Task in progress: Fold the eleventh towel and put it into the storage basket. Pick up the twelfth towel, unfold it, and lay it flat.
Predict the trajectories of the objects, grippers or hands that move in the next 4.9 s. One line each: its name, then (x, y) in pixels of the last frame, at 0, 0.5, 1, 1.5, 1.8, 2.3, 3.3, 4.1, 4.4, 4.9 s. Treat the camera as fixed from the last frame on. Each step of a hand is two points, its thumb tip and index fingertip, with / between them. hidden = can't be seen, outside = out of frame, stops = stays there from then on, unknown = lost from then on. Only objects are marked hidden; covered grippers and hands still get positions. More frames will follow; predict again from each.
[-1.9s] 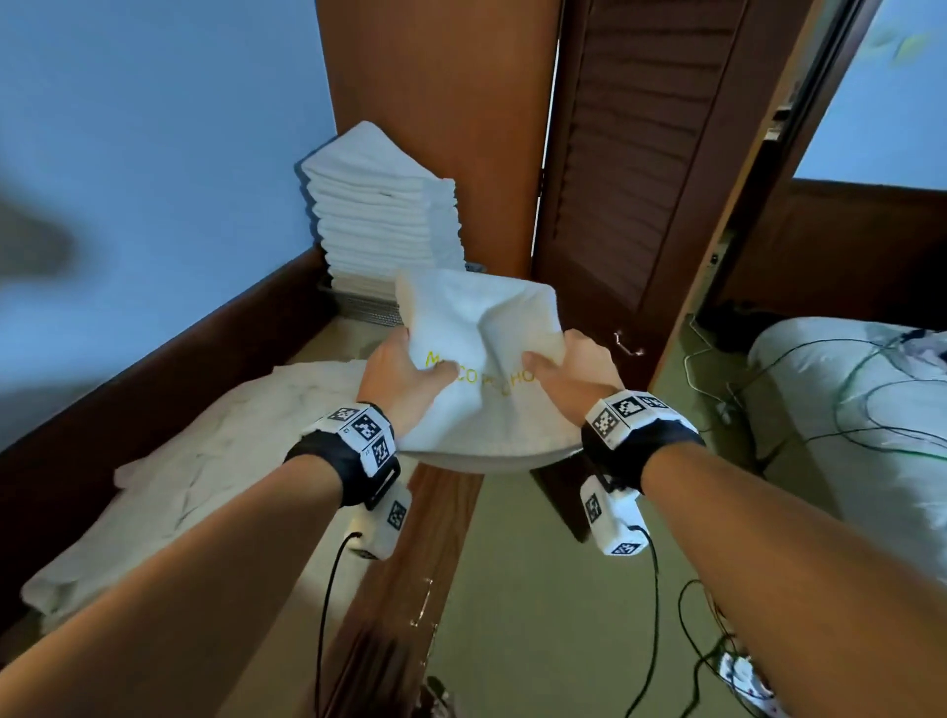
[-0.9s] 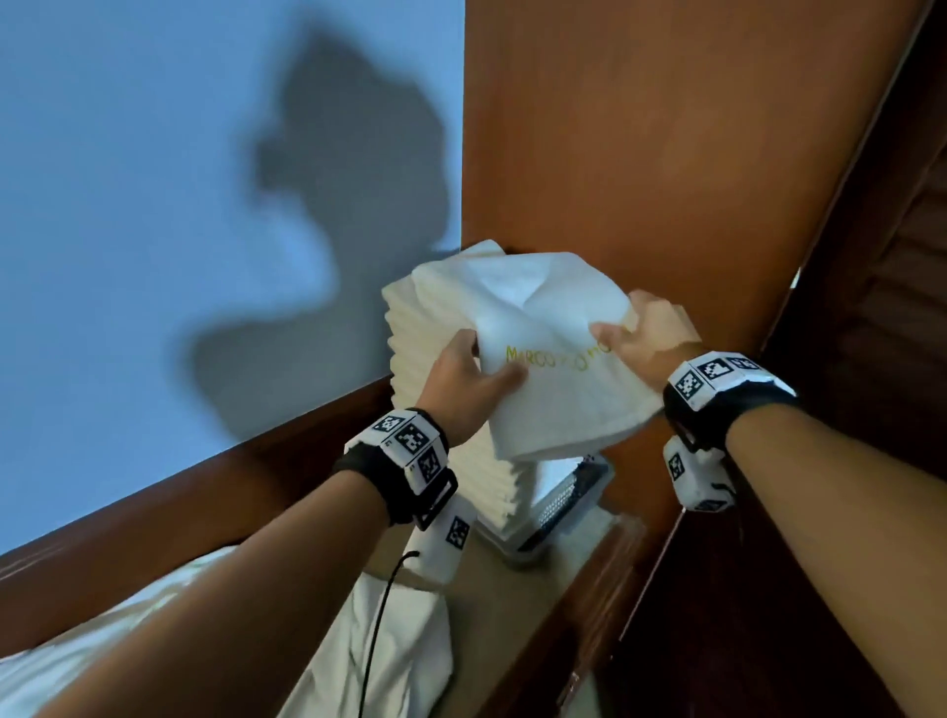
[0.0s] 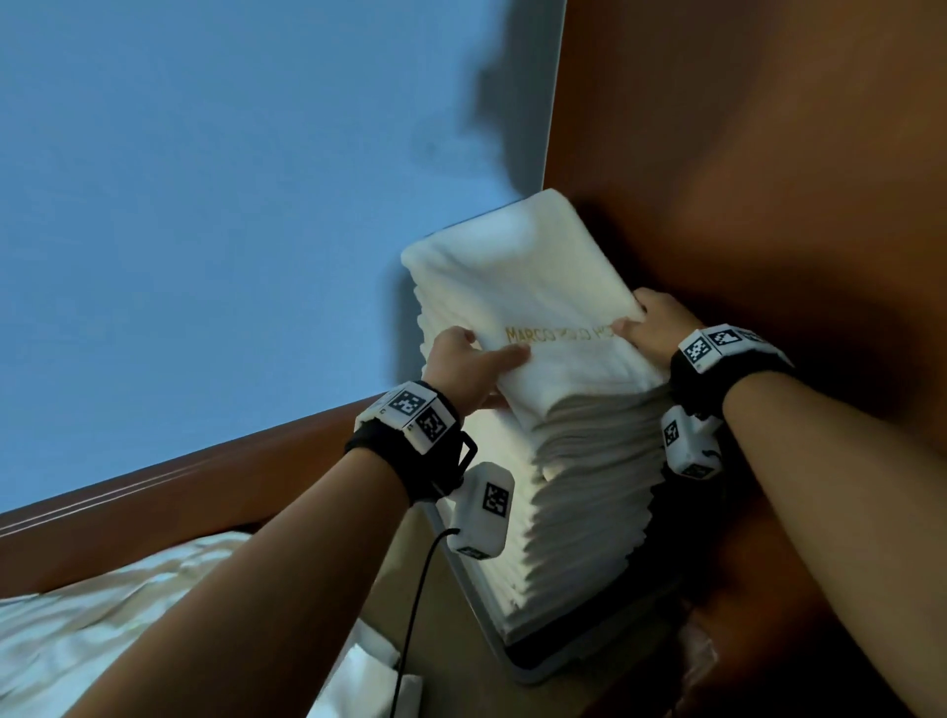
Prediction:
folded white hotel towel: (533, 303) (527, 296) (525, 306) (511, 287) stops
white towel with gold lettering: (96, 622) (96, 622) (96, 622) (96, 622) (96, 622) (96, 622) outside outside hidden outside
left hand: (526, 353)/(499, 348) (500, 294)/(478, 249) (512, 326)/(496, 284) (425, 352)/(414, 314) (198, 475)/(199, 456) outside outside unknown
right hand: (613, 322)/(624, 315) (512, 328)/(545, 294) (509, 362)/(528, 331) (518, 346)/(566, 361) (431, 431)/(461, 420) (135, 712)/(166, 715) (174, 625)/(177, 596) outside unknown

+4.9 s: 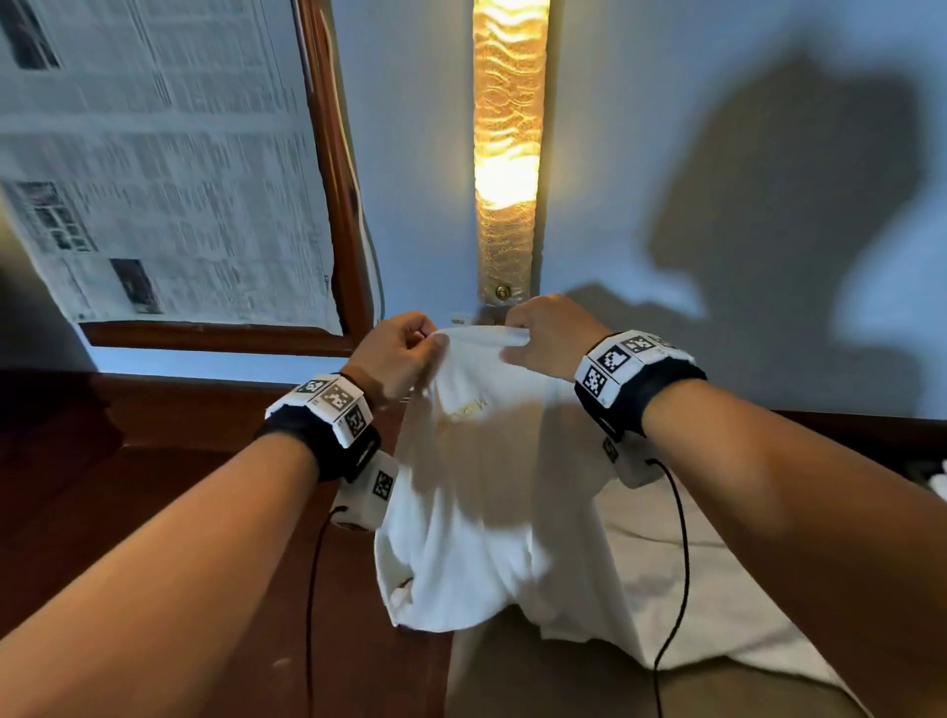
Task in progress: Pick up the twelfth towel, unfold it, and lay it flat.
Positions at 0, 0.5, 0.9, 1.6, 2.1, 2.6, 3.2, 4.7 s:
white towel with gold lettering: (488, 481) (445, 455) (311, 469) (210, 520) (227, 528) (306, 524) (167, 599) outside
left hand: (445, 334)/(433, 351) (374, 314)/(364, 328) (235, 363)/(223, 369) (137, 341)/(154, 342) (185, 340)/(208, 352) (275, 326)/(286, 358) (208, 346)/(222, 399) outside
right hand: (504, 350)/(515, 346) (543, 348)/(560, 340) (358, 290)/(356, 290) (318, 417)/(326, 435) (323, 350)/(319, 350) (404, 437)/(417, 458) (250, 341)/(268, 394) (30, 701)/outside

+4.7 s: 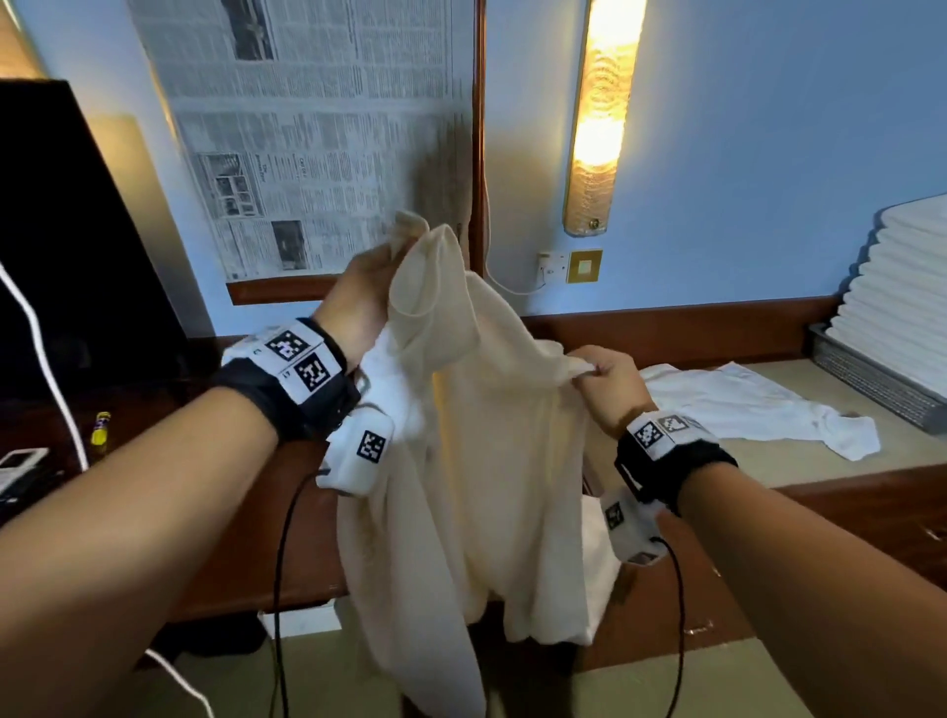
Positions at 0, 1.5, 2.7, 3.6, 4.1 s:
white towel with gold lettering: (473, 466) (477, 523) (477, 385) (432, 305) (442, 358)
left hand: (413, 252)/(422, 268) (468, 281)/(471, 330) (379, 63)/(385, 60) outside (412, 57)/(373, 75)
right hand: (577, 374)/(561, 377) (541, 398)/(558, 413) outside/(451, 24) outside (418, 46)/(409, 88)

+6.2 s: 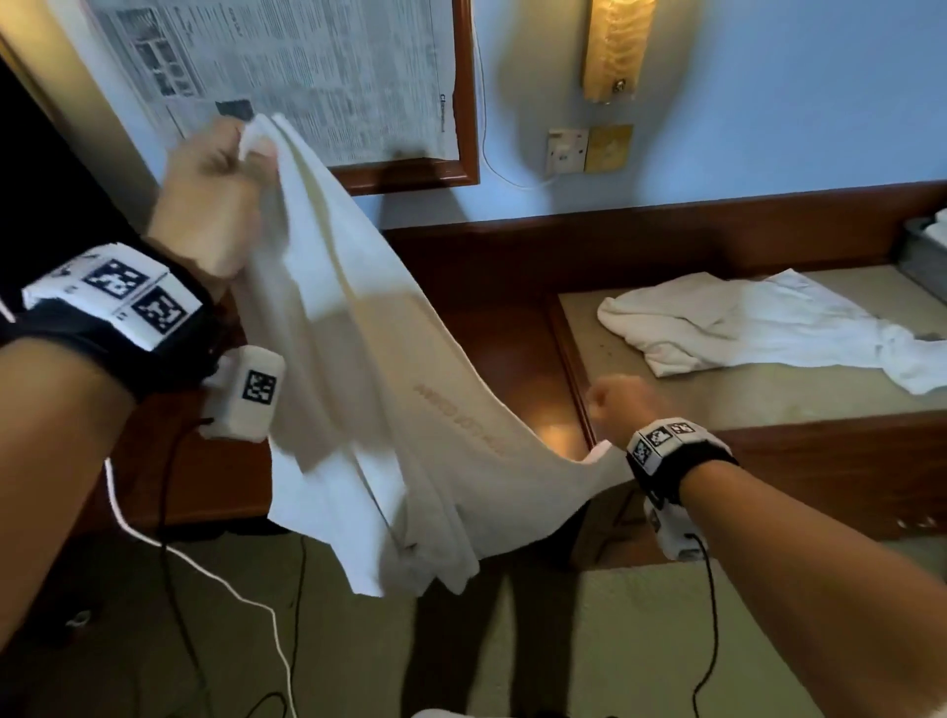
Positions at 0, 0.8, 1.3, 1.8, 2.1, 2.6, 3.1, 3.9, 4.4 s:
white towel with gold lettering: (392, 400) (298, 474) (336, 453) (296, 529) (254, 537) (341, 493) (388, 513) (441, 423) (362, 493)
left hand: (266, 134)/(272, 180) (226, 190)/(207, 243) (108, 152)/(102, 200) (323, 313)/(317, 346) (263, 314)/(275, 332) (316, 444)/(320, 461) (402, 329)/(407, 345) (275, 436)/(267, 457) (141, 336)/(154, 350)
right hand: (597, 405)/(591, 410) (370, 413)/(399, 433) (602, 564)/(602, 576) (340, 345)/(349, 306) (298, 298)/(293, 293) (360, 134)/(348, 142) (408, 379)/(396, 373) (534, 227)/(534, 223) (518, 356)/(516, 361)

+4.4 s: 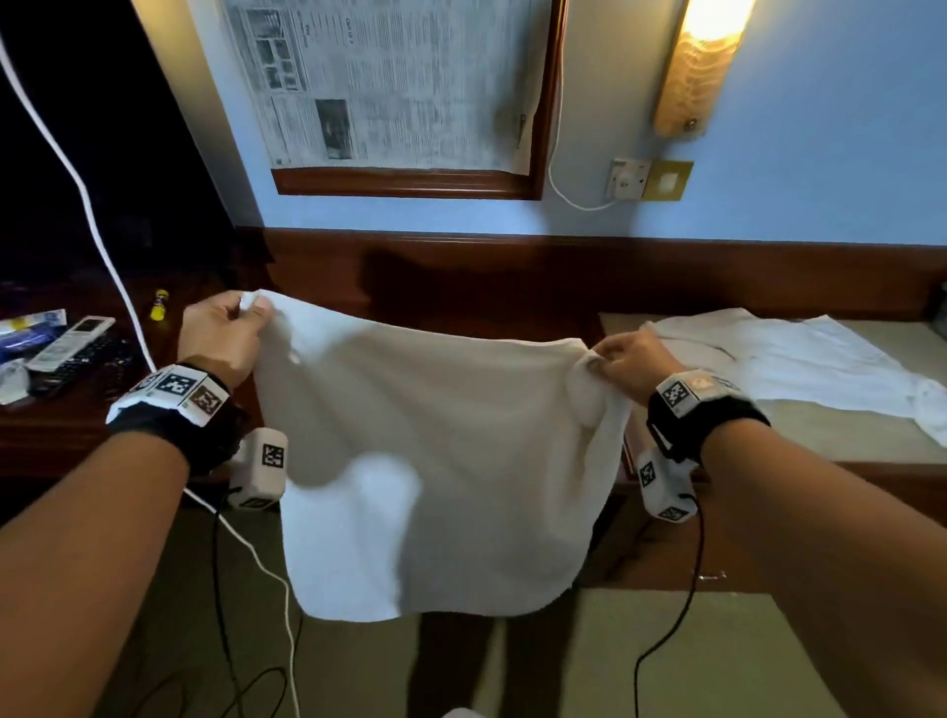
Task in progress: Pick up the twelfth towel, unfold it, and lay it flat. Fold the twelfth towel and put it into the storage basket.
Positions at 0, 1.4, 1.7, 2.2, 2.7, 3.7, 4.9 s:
white towel with gold lettering: (436, 466) (400, 386) (418, 341) (429, 387) (427, 379) stops
left hand: (262, 298)/(268, 313) (190, 284)/(205, 281) (251, 244)/(255, 241) (368, 394)/(352, 369) (372, 398)/(355, 376) (381, 400)/(363, 381) (379, 446)/(360, 425)
right hand: (590, 359)/(586, 364) (624, 307)/(626, 287) (591, 249)/(594, 239) (509, 392)/(524, 373) (506, 404)/(525, 386) (499, 398)/(518, 379) (585, 443)/(591, 449)

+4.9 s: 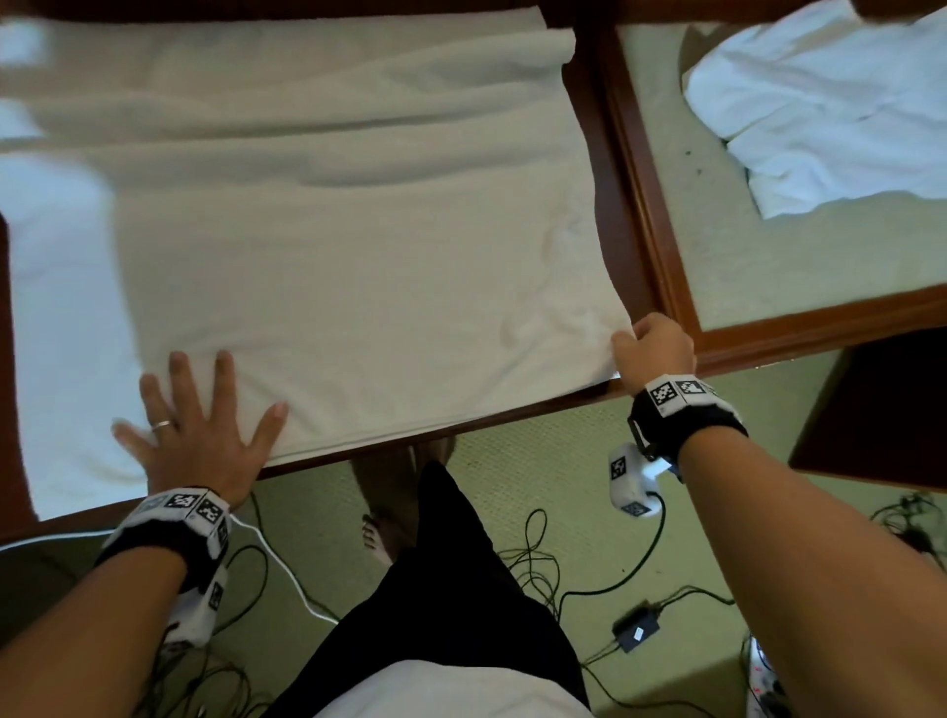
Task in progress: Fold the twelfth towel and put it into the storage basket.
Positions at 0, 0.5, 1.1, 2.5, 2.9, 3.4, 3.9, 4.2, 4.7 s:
white towel with gold lettering: (311, 244) (315, 244) (310, 256) (314, 263) (319, 261) (314, 230) (327, 265) (322, 279) (312, 270)
left hand: (278, 406)/(223, 361) (278, 407)/(221, 357) (249, 435)/(178, 391) (245, 438)/(166, 391) (248, 429)/(183, 381) (270, 427)/(190, 338) (182, 524)/(200, 472) (114, 524)/(132, 538) outside/(12, 422)
right hand: (626, 334)/(630, 339) (514, 318)/(523, 306) (455, 356)/(466, 318) (641, 380)/(639, 379) (545, 352)/(556, 313) (472, 344)/(487, 271) (562, 415)/(537, 389) (590, 396)/(582, 397) (611, 268)/(598, 278)

